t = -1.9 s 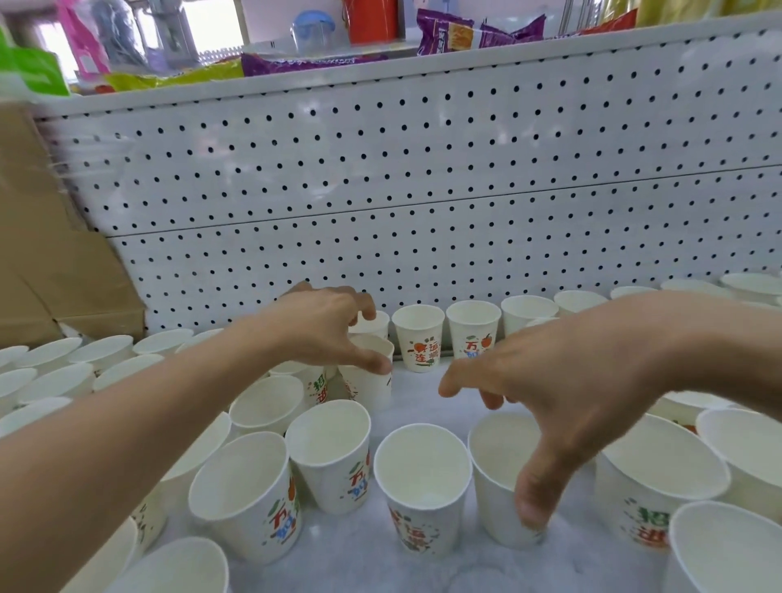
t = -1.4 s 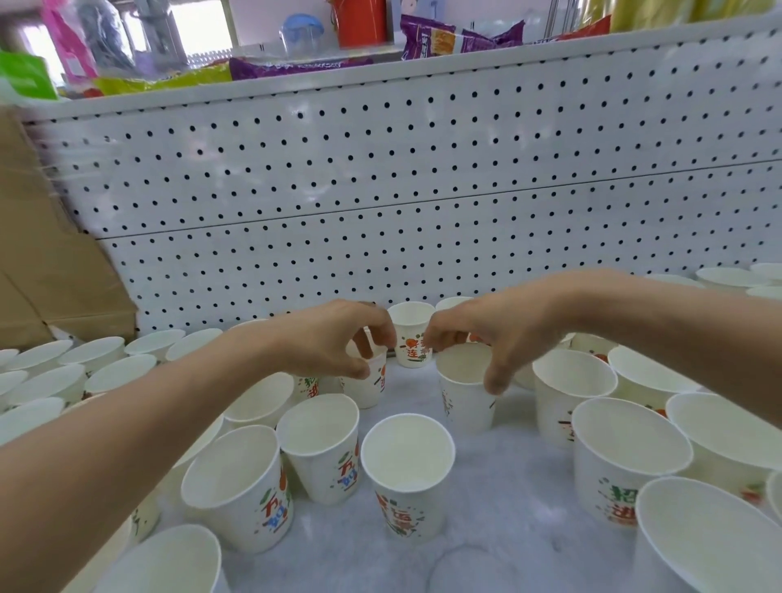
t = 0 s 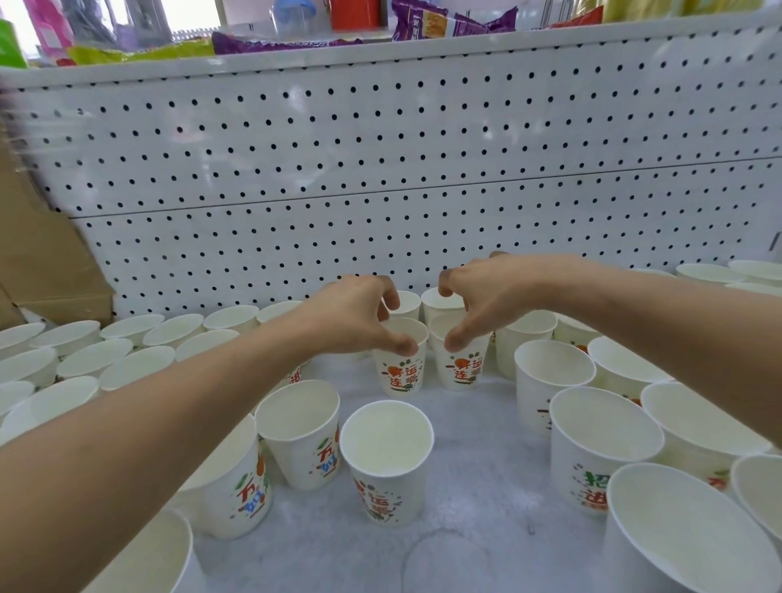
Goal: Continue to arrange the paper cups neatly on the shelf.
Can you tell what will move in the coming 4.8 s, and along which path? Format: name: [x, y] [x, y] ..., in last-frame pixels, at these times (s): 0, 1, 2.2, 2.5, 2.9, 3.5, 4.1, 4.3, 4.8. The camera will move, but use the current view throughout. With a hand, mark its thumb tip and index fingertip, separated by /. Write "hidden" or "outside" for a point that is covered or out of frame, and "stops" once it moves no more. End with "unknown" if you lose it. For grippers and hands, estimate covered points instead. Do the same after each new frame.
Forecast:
paper cup with red lettering: [387, 460] [387, 460] [387, 460] [387, 460] [387, 460] [387, 460] [387, 460] [425, 450] [474, 428]
paper cup with red and blue lettering: [301, 432] [301, 432] [301, 432] [301, 432] [301, 432] [301, 432] [301, 432] [331, 437] [366, 428]
left hand: [419, 348]/[397, 306] [344, 320]/[348, 313] [322, 310]/[337, 311] [340, 326]/[346, 309] [345, 321]/[351, 315] [348, 316]/[353, 300] [342, 445]/[336, 366] [344, 447]/[370, 367] [398, 423]/[374, 343]
right hand: [441, 347]/[437, 289] [366, 288]/[367, 286] [370, 305]/[378, 287] [403, 274]/[395, 276] [465, 244]/[451, 250] [505, 278]/[510, 289] [352, 492]/[338, 381] [404, 456]/[367, 363] [443, 422]/[443, 337]

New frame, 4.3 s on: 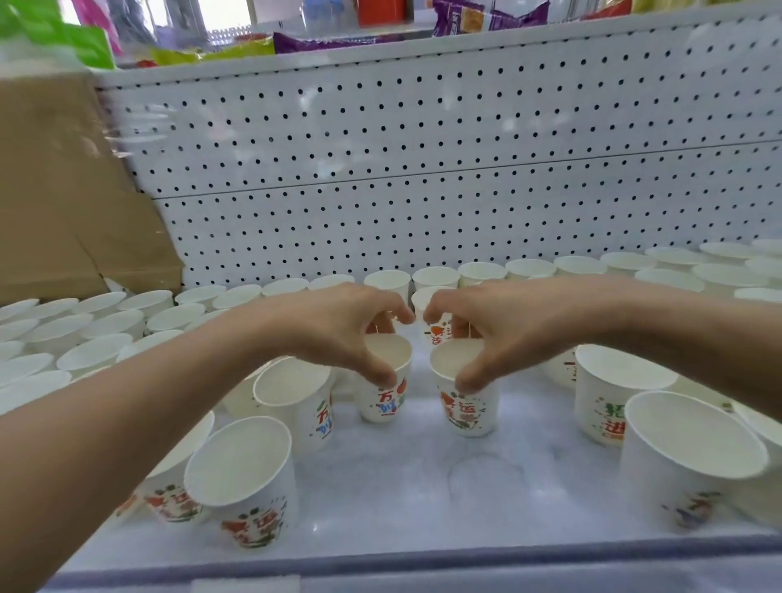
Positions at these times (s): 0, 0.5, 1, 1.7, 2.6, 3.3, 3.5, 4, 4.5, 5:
paper cup with red lettering: [466, 389] [507, 373] [511, 355] hidden hidden [512, 333] stops
paper cup with red and blue lettering: [382, 380] [413, 370] [447, 360] [448, 347] stops
paper cup with red lettering: [244, 481] [244, 481] [244, 481] [244, 481] [347, 434] [535, 405] [538, 405] [540, 408] stops
paper cup with red lettering: [171, 477] [171, 477] [171, 477] [171, 477] [190, 458] [455, 412] [459, 409] [458, 398] stops
paper cup with red and blue lettering: [297, 401] [297, 401] [297, 401] [297, 401] [297, 401] [297, 401] [297, 401] [294, 404] [306, 379] [552, 402]
paper cup with green and red lettering: [295, 355] [295, 355] [295, 355] [295, 355] [295, 355] [295, 355] [295, 355] [269, 374] [267, 364] [444, 428]
left hand: [399, 381]/[417, 321] [446, 360]/[420, 302] [474, 349]/[447, 292] [294, 350]/[301, 317] [194, 473]/[207, 377] [484, 399]/[443, 332] [497, 399]/[446, 325] [250, 381]/[235, 318] [242, 388]/[243, 318] [464, 513]/[463, 381]
right hand: [451, 386]/[416, 315] [484, 362]/[480, 297] [493, 343]/[492, 285] [364, 407]/[356, 344] [275, 462]/[306, 341] [506, 404]/[519, 313] [504, 405]/[524, 317] [261, 401]/[295, 330] [260, 372]/[306, 300] [529, 419]/[556, 310]

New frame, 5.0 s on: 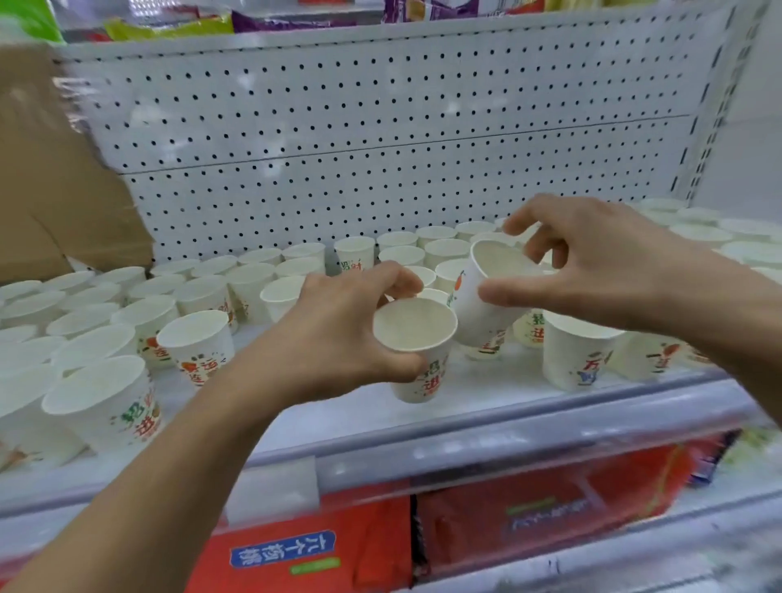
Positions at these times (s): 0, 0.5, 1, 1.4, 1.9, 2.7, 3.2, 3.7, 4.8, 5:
paper cup with red and blue lettering: [491, 293] [514, 352] [520, 358] [515, 356] [519, 350] hidden hidden hidden hidden hidden
paper cup with green and red lettering: [415, 348] [440, 369] [448, 367] [444, 364] [444, 362] hidden hidden hidden hidden hidden
paper cup with green and red lettering: hidden [315, 273] [315, 273] [315, 273] [315, 273] [308, 291] [301, 306] [301, 306] [332, 288] [331, 288]
left hand: [437, 366]/[430, 289] [457, 397]/[457, 319] [463, 378]/[465, 367] [454, 369]/[462, 360] [314, 297]/[308, 274] [306, 286]/[307, 284] [295, 257]/[307, 255] [314, 252]/[319, 240] [289, 250]/[267, 241] [272, 285]/[280, 251]
right hand: [475, 291]/[491, 232] [483, 352]/[512, 277] [522, 371]/[517, 352] [514, 365]/[521, 361] [425, 260]/[423, 264] [347, 256]/[350, 254] [348, 251]/[351, 248] [346, 249]/[345, 243] [299, 267]/[311, 246] [316, 281]/[312, 251]

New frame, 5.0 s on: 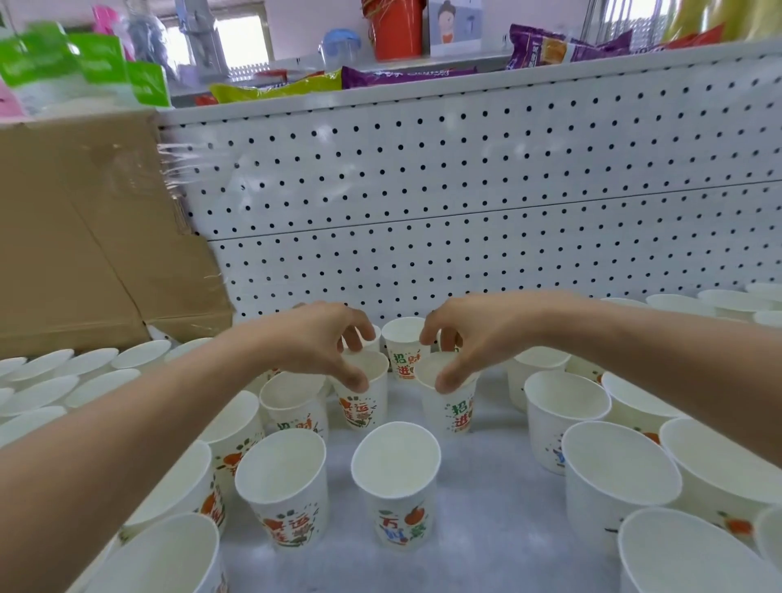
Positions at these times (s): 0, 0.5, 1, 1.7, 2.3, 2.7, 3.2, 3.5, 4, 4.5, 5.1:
paper cup with green and red lettering: [447, 395] [474, 379] [471, 380] [471, 389] [471, 389] [471, 389] [471, 389] hidden hidden hidden hidden
paper cup with red lettering: [362, 391] [404, 386] [406, 385] [417, 375] [417, 375] [417, 375] [417, 375] [417, 375] hidden hidden hidden
paper cup with red and blue lettering: [397, 483] [397, 483] [397, 483] [397, 483] [432, 477] [486, 438] [493, 433] stops
paper cup with red lettering: [283, 487] [283, 487] [283, 487] [283, 487] [320, 481] [411, 447] [419, 437] [410, 424] stops
paper cup with green and red lettering: [159, 560] [159, 560] [159, 560] [159, 560] [159, 560] [159, 560] [159, 560] [159, 560] outside [338, 567] outside
paper cup with green and red lettering: hidden hidden hidden outside outside hidden hidden hidden outside outside [372, 573]
left hand: [372, 386]/[377, 336] [430, 373]/[403, 336] [434, 357]/[409, 322] [326, 395]/[333, 375] [334, 499]/[347, 415] [438, 449]/[423, 370] [446, 435]/[419, 365] [416, 397]/[404, 368] outside outside [370, 532]/[355, 442]
right hand: [433, 389]/[420, 340] [443, 359]/[463, 326] [436, 350]/[458, 318] [423, 373]/[420, 367] [410, 484]/[380, 397] [462, 439]/[451, 366] [466, 438]/[450, 363] [460, 424]/[439, 377] outside/[112, 505] [278, 575]/[319, 450] [498, 544]/[475, 472]

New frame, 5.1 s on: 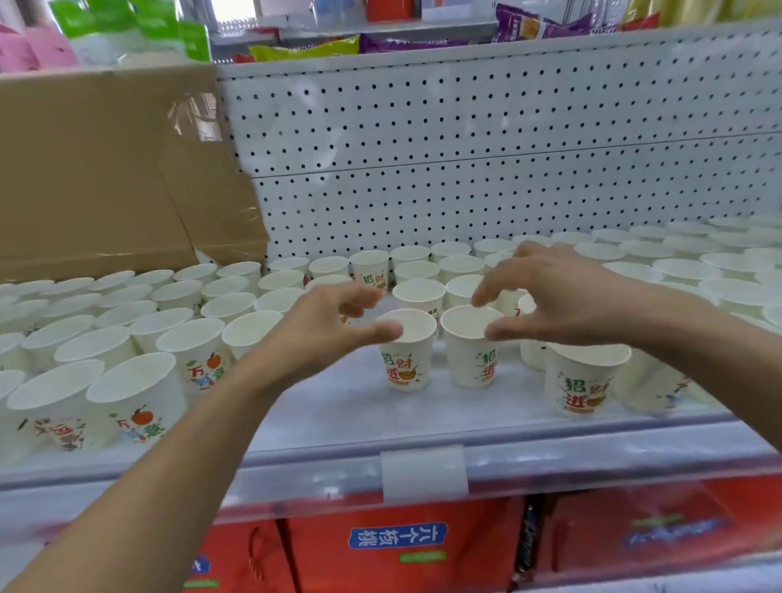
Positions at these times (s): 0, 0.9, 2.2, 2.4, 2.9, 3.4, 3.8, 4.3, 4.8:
paper cup with green and red lettering: [473, 345] [492, 320] [492, 320] [492, 320] [492, 320] [492, 320] [492, 320] [495, 308] [474, 306]
paper cup with green and red lettering: [406, 348] [432, 323] [432, 323] [432, 323] [432, 323] [432, 323] [432, 323] [436, 318] [425, 331]
paper cup with red and blue lettering: [138, 401] [138, 401] [425, 375] [434, 374] [436, 383] [444, 377] stops
paper cup with red lettering: [253, 335] [253, 335] [494, 372] [503, 377] [509, 378] [511, 372] stops
left hand: [404, 328]/[388, 295] [408, 329]/[387, 298] [436, 369]/[439, 367] [461, 368]/[457, 368] [472, 399]/[423, 311] [452, 340]/[428, 299] [391, 326]/[420, 312] [405, 324]/[423, 325] [403, 321]/[430, 305]
right hand: [477, 326]/[465, 297] [428, 331]/[415, 309] [501, 365]/[498, 370] [494, 372]/[488, 371] [494, 386]/[462, 299] [485, 316]/[458, 294] [484, 297]/[470, 315] [489, 302]/[491, 324] [453, 317]/[445, 306]

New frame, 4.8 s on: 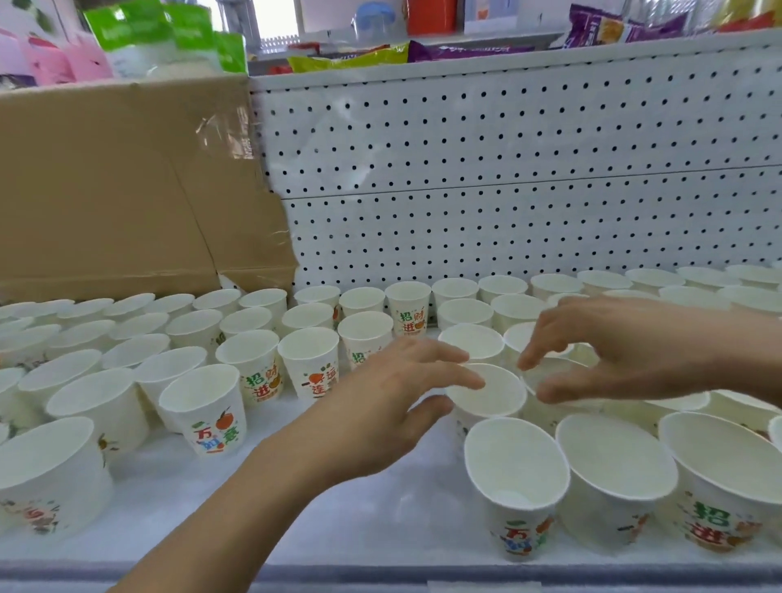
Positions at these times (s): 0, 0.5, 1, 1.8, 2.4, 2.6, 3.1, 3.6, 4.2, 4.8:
paper cup with green and red lettering: [367, 339] [367, 339] [365, 390] [381, 398] [381, 398] [381, 398] [381, 398] [383, 389] [403, 349] [414, 337]
paper cup with red lettering: [308, 319] [308, 319] [308, 319] [308, 319] [308, 319] [308, 319] [308, 319] [315, 346] [324, 339] [340, 329]
paper cup with red and blue lettering: [363, 301] [363, 301] [363, 301] [350, 303] [344, 293] stops
paper cup with green and red lettering: [408, 307] [408, 307] [408, 307] [408, 307] [408, 307] [405, 305] [396, 303] [384, 289] stops
paper cup with red lettering: [310, 363] [310, 363] [282, 380] [285, 396] stops
left hand: [458, 394]/[493, 374] [329, 334]/[353, 321] [332, 374]/[350, 363] [317, 292]/[315, 274] [314, 307]/[322, 298] [322, 300]/[323, 295] [312, 280]/[316, 280] [340, 351]/[338, 324] [355, 335]/[342, 301] [363, 327]/[356, 293]
right hand: [531, 401]/[513, 377] [402, 312]/[389, 307] [370, 384]/[362, 378] [361, 305]/[363, 305] [375, 281]/[378, 273] [393, 298]/[403, 292] [369, 283]/[375, 283] [351, 385]/[338, 328] [373, 337]/[380, 291] [383, 324]/[399, 286]

